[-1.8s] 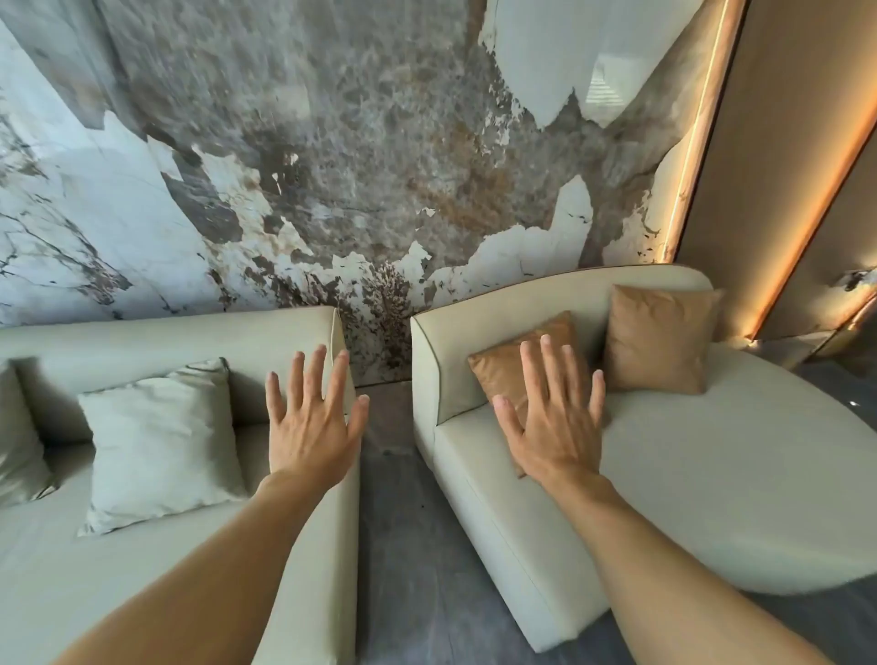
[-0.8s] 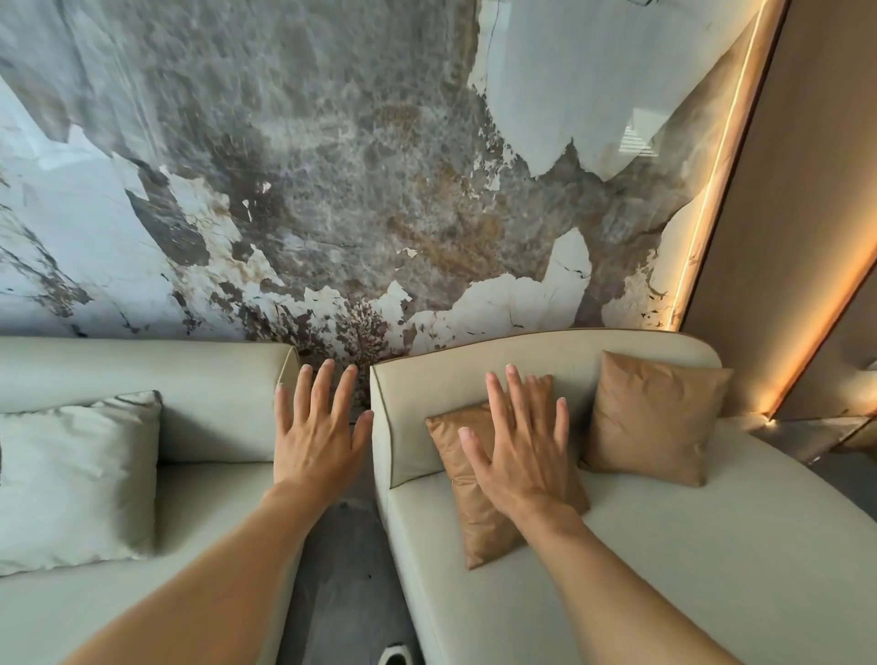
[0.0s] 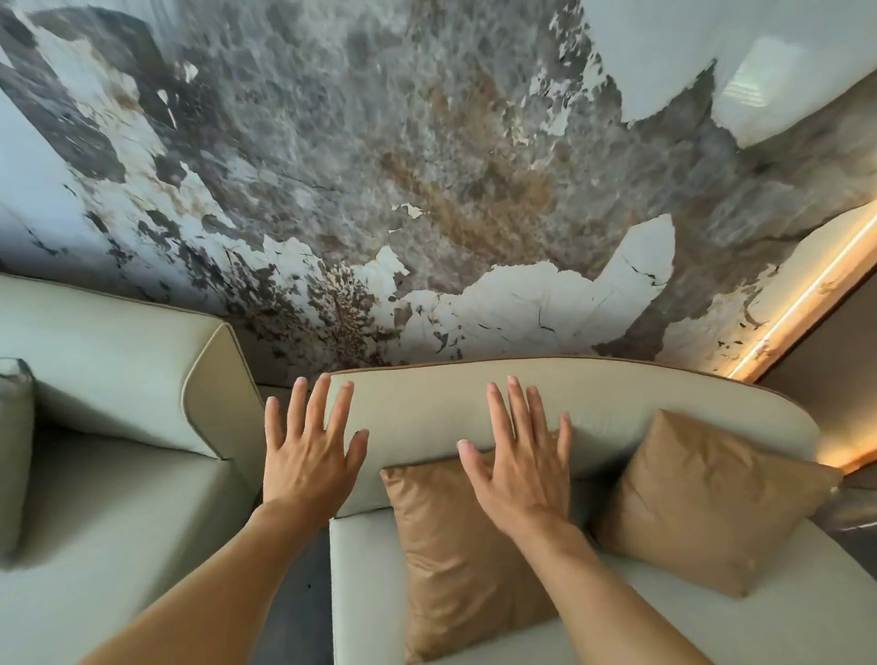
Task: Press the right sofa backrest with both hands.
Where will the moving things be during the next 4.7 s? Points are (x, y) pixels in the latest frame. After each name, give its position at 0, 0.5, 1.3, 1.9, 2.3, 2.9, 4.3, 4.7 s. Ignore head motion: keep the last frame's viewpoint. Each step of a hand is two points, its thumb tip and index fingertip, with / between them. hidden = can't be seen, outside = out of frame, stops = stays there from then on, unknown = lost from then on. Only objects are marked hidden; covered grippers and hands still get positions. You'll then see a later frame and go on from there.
cream chaise sofa with rounded end: (589, 548) (589, 548) (513, 445) (511, 423) (511, 410) (515, 393) (533, 404) (555, 485)
left hand: (362, 430)/(343, 384) (394, 425)/(380, 390) (391, 400)/(378, 372) (396, 365)/(386, 339) (401, 345)/(391, 321) (409, 318)/(401, 297) (418, 300)/(413, 281) (399, 305)/(398, 275)
right hand: (466, 439)/(495, 386) (472, 432)/(489, 394) (455, 396)/(472, 370) (457, 366)/(475, 344) (459, 350)/(476, 329) (464, 326)/(481, 309) (467, 311)/(487, 294) (476, 323)/(502, 299)

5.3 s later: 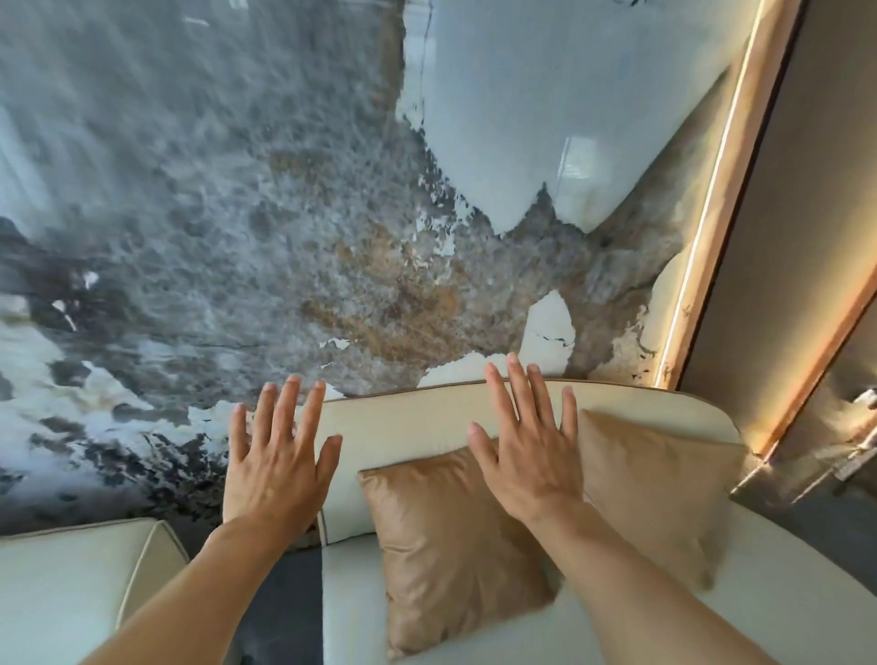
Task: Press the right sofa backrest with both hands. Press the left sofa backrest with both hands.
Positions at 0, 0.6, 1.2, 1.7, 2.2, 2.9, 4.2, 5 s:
cream sofa with curved armrest: (75, 596) (75, 596) (75, 596) (75, 596) (75, 596) (75, 596) outside outside
left hand: (333, 443)/(311, 392) (268, 663)/(175, 502) unknown
right hand: (478, 423)/(497, 365) (674, 583)/(697, 415) outside unknown

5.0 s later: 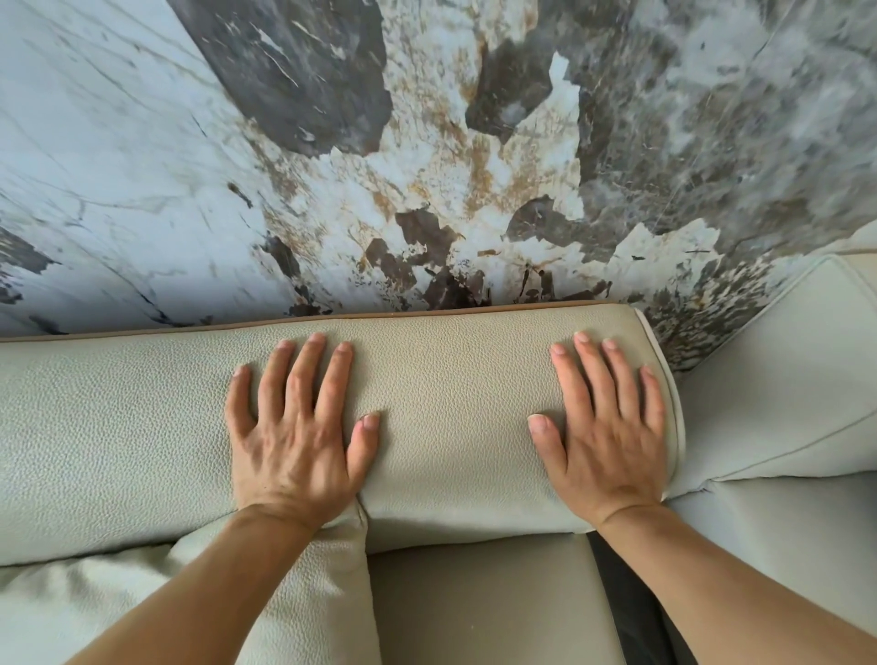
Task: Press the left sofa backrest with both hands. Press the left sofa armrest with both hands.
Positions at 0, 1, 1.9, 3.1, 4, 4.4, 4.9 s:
cream sofa with curved armrest: (302, 500) (309, 478) (277, 495) (277, 495) (277, 495) (277, 495) outside
left hand: (368, 405)/(333, 344) (369, 357)/(335, 304) (377, 397)/(346, 325) unknown
right hand: (538, 402)/(563, 344) (521, 343)/(545, 290) (524, 388)/(550, 313) unknown

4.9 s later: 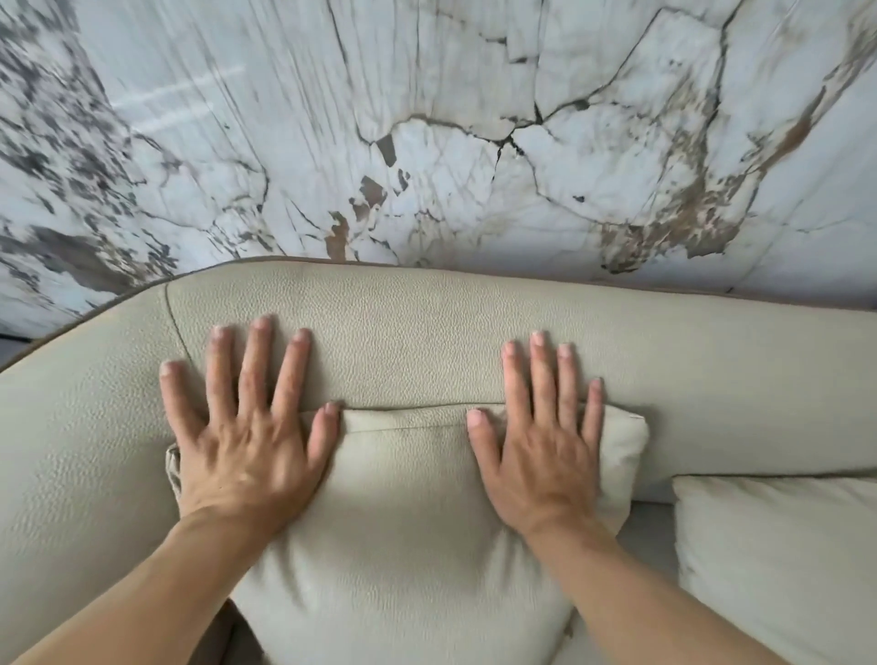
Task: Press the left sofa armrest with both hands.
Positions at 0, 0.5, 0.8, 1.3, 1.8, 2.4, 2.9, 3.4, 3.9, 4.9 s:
cream sofa with curved armrest: (480, 480) (464, 446) (464, 433) (465, 414) (455, 411) (537, 545) stops
left hand: (328, 402)/(294, 329) (330, 379)/(299, 305) (334, 353)/(304, 282) (342, 315)/(316, 249) (344, 308)/(320, 240) (307, 354)/(278, 273) unknown
right hand: (476, 410)/(515, 341) (473, 388)/(514, 322) (471, 365)/(512, 302) (470, 331)/(511, 273) (468, 325)/(507, 271) (475, 326)/(511, 263) unknown

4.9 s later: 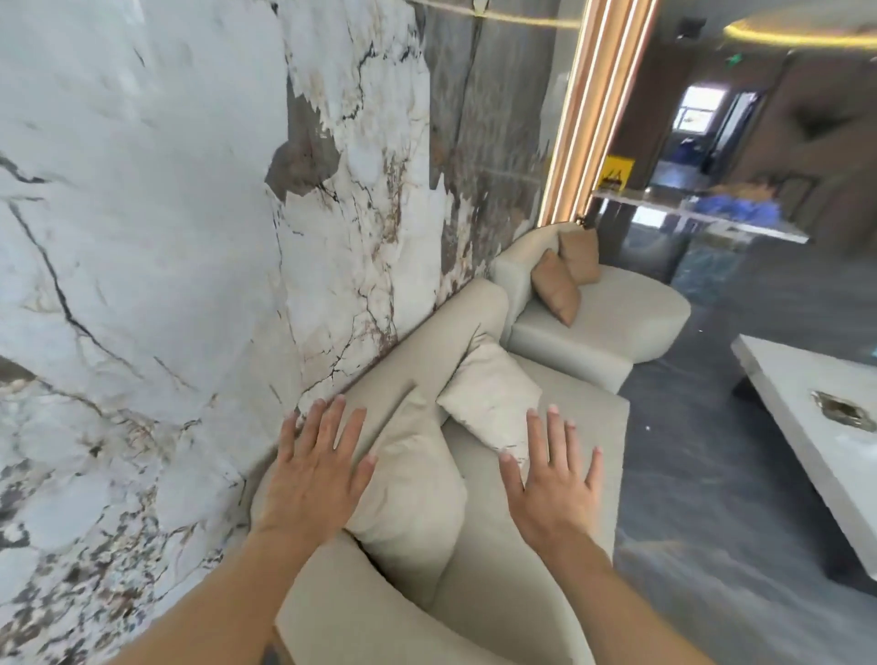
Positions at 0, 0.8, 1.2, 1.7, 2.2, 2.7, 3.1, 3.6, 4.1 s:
cream sofa with curved armrest: (466, 487) (466, 487) (466, 487) (444, 513) (451, 503) (462, 477) (474, 459) (483, 441) (482, 438)
left hand: (363, 456)/(342, 430) (330, 662)/(347, 609) (353, 655)/(368, 604) (354, 655)/(374, 602) (374, 629)/(392, 581) (398, 580)/(411, 540) (416, 543)/(428, 508) (434, 510)/(442, 480) (434, 510)/(442, 481)
right hand: (509, 456)/(539, 411) outside outside/(434, 661) outside/(440, 658) outside/(456, 633) (443, 616)/(471, 586) (459, 572)/(483, 548) (474, 535)/(496, 515) (474, 535)/(495, 516)

